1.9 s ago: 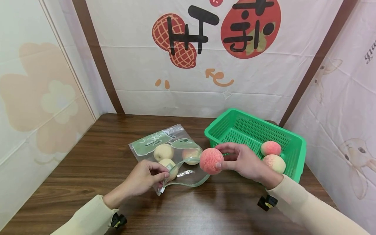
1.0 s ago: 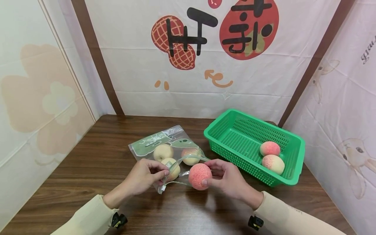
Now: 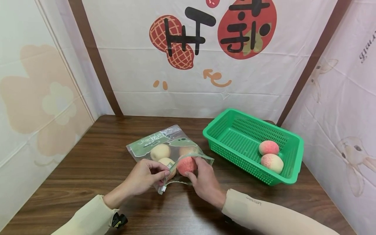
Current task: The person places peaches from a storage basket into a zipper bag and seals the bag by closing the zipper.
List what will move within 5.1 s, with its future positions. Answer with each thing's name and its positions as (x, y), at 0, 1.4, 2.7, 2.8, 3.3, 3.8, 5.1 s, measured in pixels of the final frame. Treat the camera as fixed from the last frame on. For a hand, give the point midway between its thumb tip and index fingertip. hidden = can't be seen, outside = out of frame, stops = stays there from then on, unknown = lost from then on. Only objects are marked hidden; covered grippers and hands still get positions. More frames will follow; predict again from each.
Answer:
pink-red peach: (187, 166) (178, 157) stops
right hand: (180, 165) (181, 157) (199, 161) (202, 159) (213, 147) (228, 132) (259, 132)

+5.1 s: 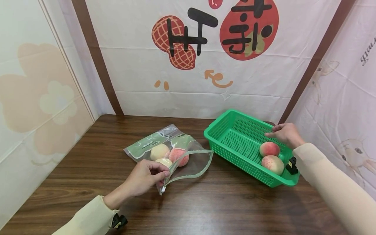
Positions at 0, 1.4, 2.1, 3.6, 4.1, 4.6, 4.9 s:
pink and yellow peach: (270, 149) (269, 149) (263, 139) (240, 138) (231, 143) (222, 152) (217, 156)
right hand: (260, 133) (259, 144) (254, 134) (233, 132) (225, 137) (216, 146) (211, 150)

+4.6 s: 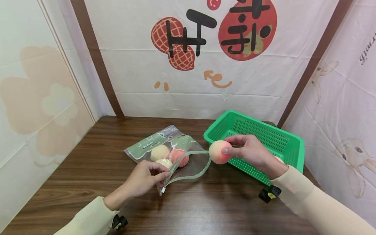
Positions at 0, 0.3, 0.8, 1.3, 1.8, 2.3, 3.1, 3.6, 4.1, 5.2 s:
pink and yellow peach: (220, 152) (216, 156) (205, 164) (196, 169) (188, 171) (182, 171) (178, 164) (176, 159) hidden (178, 159)
right hand: (215, 146) (210, 150) (200, 158) (190, 163) (182, 166) (176, 165) (173, 161) (173, 158) unknown

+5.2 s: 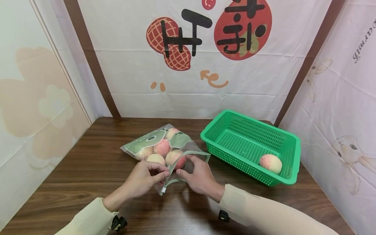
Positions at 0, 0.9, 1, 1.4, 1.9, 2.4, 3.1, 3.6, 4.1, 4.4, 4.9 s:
right hand: (174, 163) (195, 159) (198, 156) (213, 146) (232, 140) (248, 140) (258, 149) (261, 156) (261, 159) (260, 162) (258, 158)

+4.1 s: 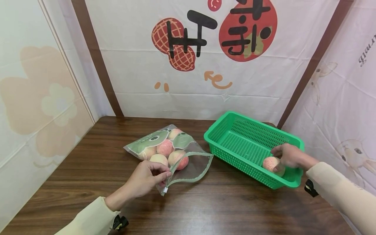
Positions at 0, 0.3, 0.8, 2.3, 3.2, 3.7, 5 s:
yellow peach with pink speckles: (274, 166) (274, 166) (272, 162) (254, 143) (235, 154) (225, 159) (199, 169)
right hand: (264, 161) (263, 164) (262, 160) (248, 140) (230, 150) (219, 156) (194, 166)

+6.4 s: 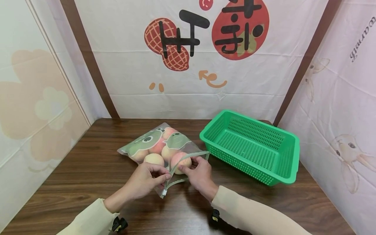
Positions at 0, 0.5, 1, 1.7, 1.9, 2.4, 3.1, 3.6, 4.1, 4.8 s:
left hand: (163, 177) (163, 177) (163, 177) (164, 179) (164, 179) (164, 181) (157, 199) (151, 200) (150, 199) (147, 198)
right hand: (176, 162) (177, 161) (178, 162) (184, 167) (187, 167) (192, 165) (201, 160) (201, 157) stops

